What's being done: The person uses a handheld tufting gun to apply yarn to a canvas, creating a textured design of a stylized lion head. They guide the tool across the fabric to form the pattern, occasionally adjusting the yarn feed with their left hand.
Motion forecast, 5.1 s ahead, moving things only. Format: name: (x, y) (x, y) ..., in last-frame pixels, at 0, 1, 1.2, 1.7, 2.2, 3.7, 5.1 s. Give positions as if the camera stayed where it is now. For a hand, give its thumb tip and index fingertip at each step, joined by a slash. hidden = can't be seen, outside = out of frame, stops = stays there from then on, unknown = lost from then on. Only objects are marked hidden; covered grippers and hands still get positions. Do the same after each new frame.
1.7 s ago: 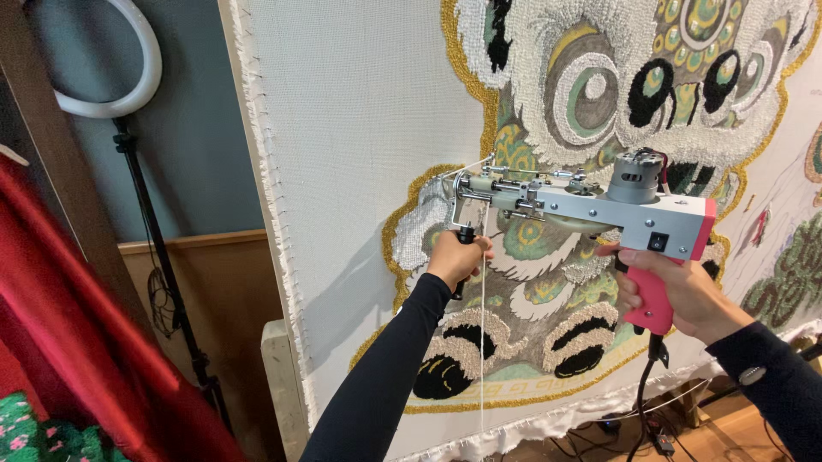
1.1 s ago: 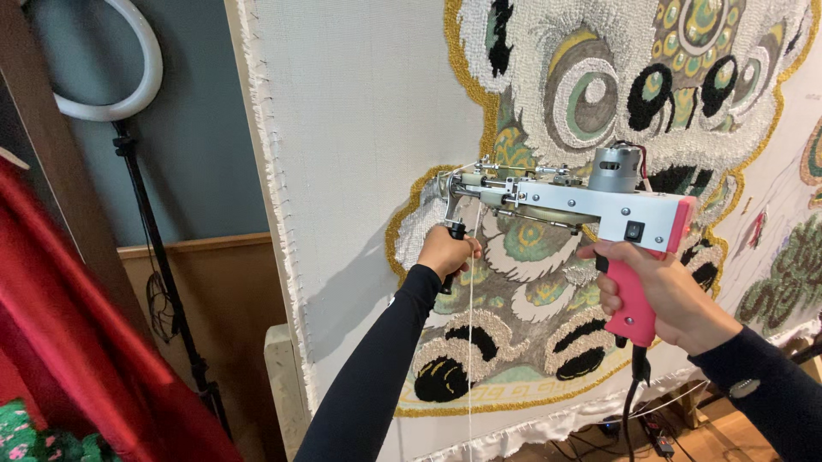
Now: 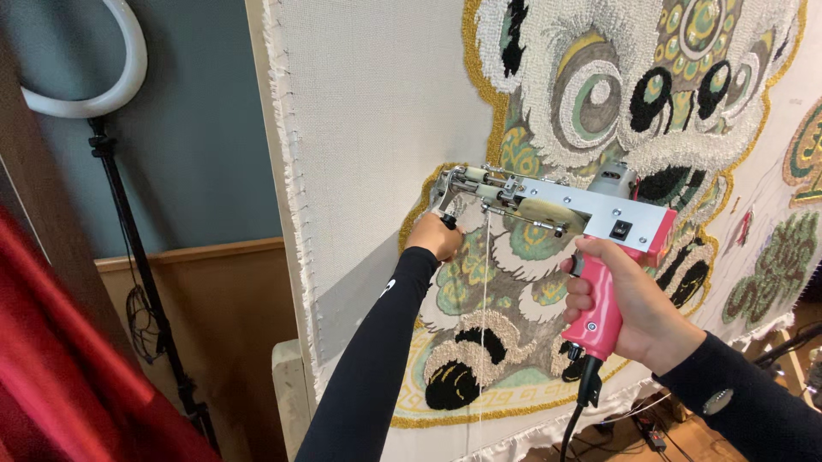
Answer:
pink and silver tufting gun: (581, 207) (579, 206) (587, 210) (629, 223) (639, 233) (610, 251) (600, 246)
white yarn strand: (483, 327) (507, 325) (498, 334) (518, 349) (520, 343) (505, 360) (495, 361)
left hand: (462, 229)/(448, 245) (444, 242)/(441, 234) (467, 234)/(457, 249) (518, 248)/(517, 245) (528, 245)/(526, 252) (510, 272)/(507, 278) (502, 266)/(493, 274)
right hand: (580, 244)/(569, 267) (581, 244)/(564, 264) (591, 252)/(568, 267) (663, 274)/(618, 285) (677, 288)/(632, 293) (641, 301)/(603, 305) (623, 292)/(589, 300)

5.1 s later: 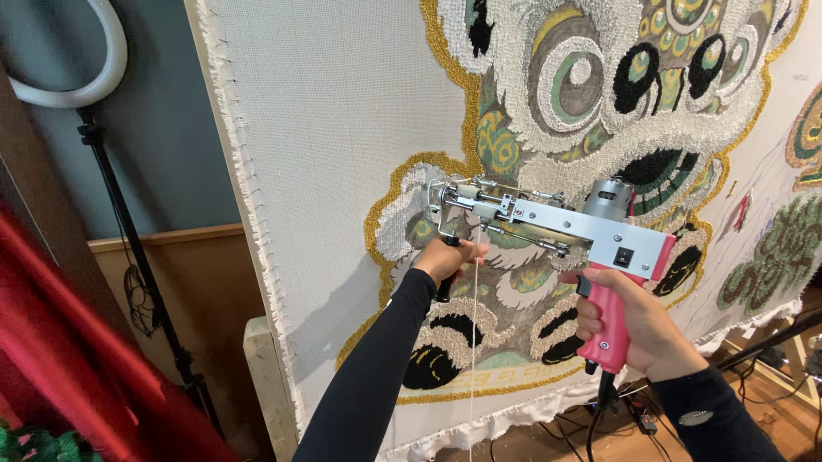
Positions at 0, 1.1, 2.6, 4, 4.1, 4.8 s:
pink and silver tufting gun: (578, 227) (545, 215) (547, 207) (586, 230) (582, 232) (573, 221)
white yarn strand: (474, 340) (468, 328) (504, 320) (500, 344) (495, 344) (494, 341)
left hand: (484, 248)/(476, 255) (463, 227)/(463, 233) (461, 214)/(460, 217) (492, 243)/(493, 246) (491, 246)/(491, 251) (485, 245)/(484, 249)
right hand: (594, 274)/(562, 281) (544, 262)/(538, 271) (546, 254)/(542, 264) (609, 282)/(579, 283) (604, 283)/(574, 284) (586, 271)/(565, 278)

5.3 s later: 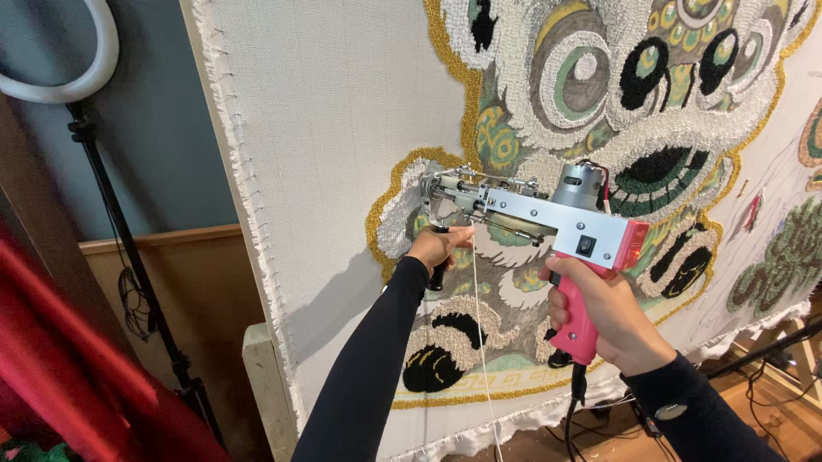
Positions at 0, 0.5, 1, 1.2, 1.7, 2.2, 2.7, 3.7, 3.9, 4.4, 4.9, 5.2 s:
pink and silver tufting gun: (552, 216) (556, 205) (556, 202) (558, 204) (568, 208) (599, 219) (617, 229) (616, 227) (617, 225) (625, 181) (482, 149) (480, 197)
white yarn strand: (482, 336) (529, 322) (515, 329) (541, 310) (550, 328) (544, 337) (537, 343) (539, 350) (533, 351) (541, 333) (580, 342) (544, 316)
left hand: (471, 230)/(469, 234) (468, 217)/(466, 222) (466, 214)/(465, 217) (466, 214)/(464, 217) (478, 218)/(477, 215) (504, 234)/(507, 227) (520, 241)/(520, 245) (515, 259)/(513, 257) (517, 261)/(522, 269) (524, 242)/(529, 241) (414, 229)/(420, 229) (418, 264)/(422, 262)
right hand: (554, 265)/(550, 276) (554, 253)/(550, 263) (556, 251)/(549, 258) (557, 252)/(553, 259) (569, 260)/(553, 267) (618, 276)/(588, 276) (650, 285)/(612, 288) (663, 273)/(623, 291) (685, 260)/(632, 278) (569, 432)/(578, 433) (661, 228)/(660, 230) (780, 64)/(771, 56)

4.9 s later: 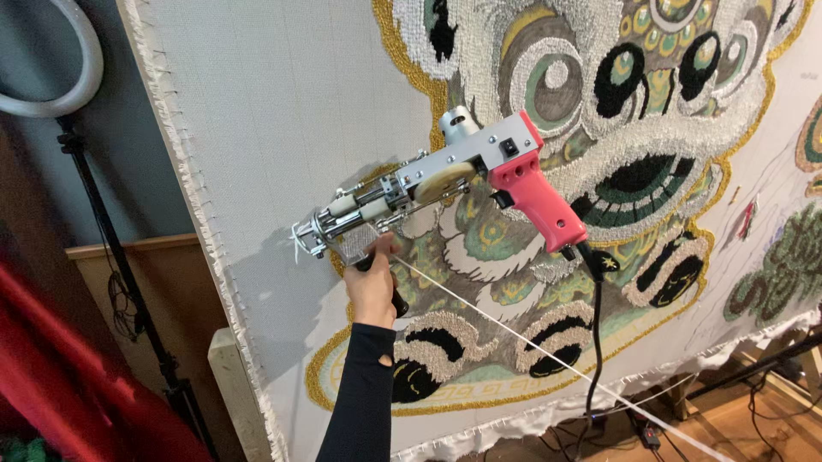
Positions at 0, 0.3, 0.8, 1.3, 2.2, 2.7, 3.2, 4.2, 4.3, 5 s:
pink and silver tufting gun: (452, 160) (452, 208) (458, 240) (546, 266) (591, 303) (599, 315) (588, 326) (583, 329) (580, 326) (573, 279)
white yarn strand: (552, 357) (513, 329) (475, 388) (439, 441) (463, 398) (483, 396) (471, 410) (470, 405) (464, 403) (459, 377)
left hand: (383, 238)/(390, 238) (388, 273)/(394, 271) (382, 296)/(386, 292) (446, 292)/(447, 297) (473, 314)/(460, 317) (501, 327)/(484, 329) (473, 338)/(455, 351) (471, 315)/(472, 312) (471, 312)/(473, 299) (472, 278)/(469, 285)
right hand: (644, 242)/(645, 244) (757, 77)/(750, 68) (679, 253)/(680, 250) (591, 291)/(564, 312) (629, 342)/(608, 357) (631, 356)/(616, 365) (623, 368)/(612, 367) (594, 385)/(588, 369) (591, 384)/(579, 373) (583, 340)/(569, 344)

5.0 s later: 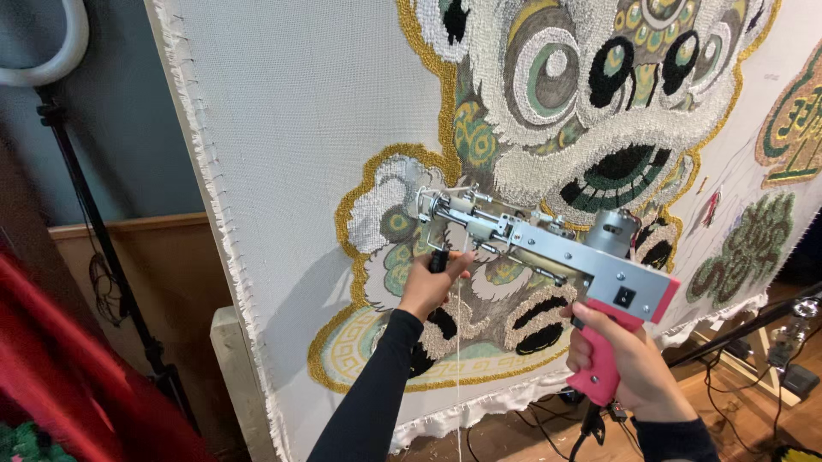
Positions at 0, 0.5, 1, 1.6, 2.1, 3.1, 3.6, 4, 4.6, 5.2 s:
pink and silver tufting gun: (569, 255) (553, 232) (549, 227) (517, 215) (511, 212) (509, 206) (516, 204) (549, 203) (590, 213) (569, 224)
white yarn strand: (459, 353) (445, 340) (446, 340) (436, 329) (434, 327) (455, 318) (454, 319) (446, 324) (473, 332) (451, 336)
left hand: (470, 257)/(465, 264) (457, 241)/(453, 250) (454, 238)/(447, 248) (440, 231)/(441, 237) (433, 220)/(437, 232) (428, 208)/(427, 224) (432, 208)/(430, 221) (461, 221)/(466, 218) (481, 230)/(484, 231) (467, 248)/(471, 254)
right hand: (581, 312)/(566, 317) (559, 284)/(549, 292) (552, 278)/(544, 287) (514, 266)/(510, 271) (508, 269)/(508, 265) (504, 261)/(497, 265) (511, 261)/(502, 265) (561, 266)/(537, 263) (610, 281)/(577, 279) (586, 286)/(557, 283)

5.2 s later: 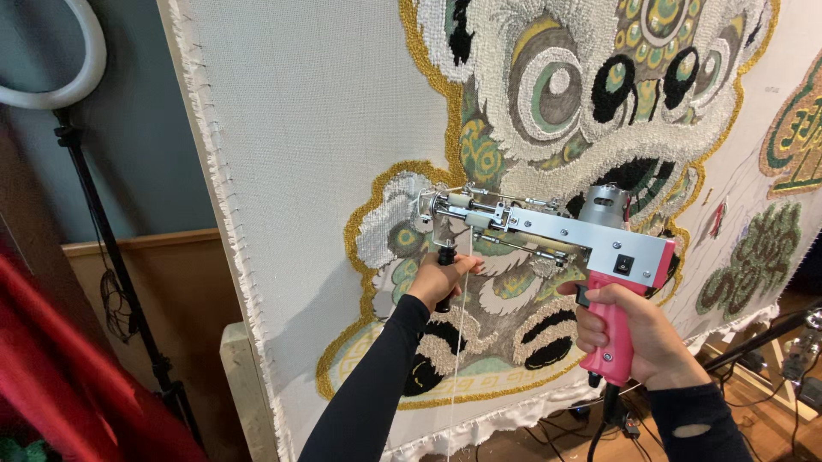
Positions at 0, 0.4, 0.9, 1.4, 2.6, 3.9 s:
pink and silver tufting gun: (573, 234) (569, 234) (558, 227) (521, 222) (524, 213) (579, 240)
white yarn strand: (459, 346) (462, 345) (455, 343) (448, 336) (450, 322) (480, 341)
left hand: (473, 258)/(477, 264) (471, 261)/(474, 269) (464, 262)/(465, 268) (450, 238)/(452, 243) (441, 220)/(447, 226) (480, 253)/(480, 257)
right hand: (592, 294)/(563, 291) (587, 295)/(560, 292) (575, 288)/(546, 285) (529, 280)/(516, 277) (526, 271)/(514, 271) (601, 305)/(568, 296)

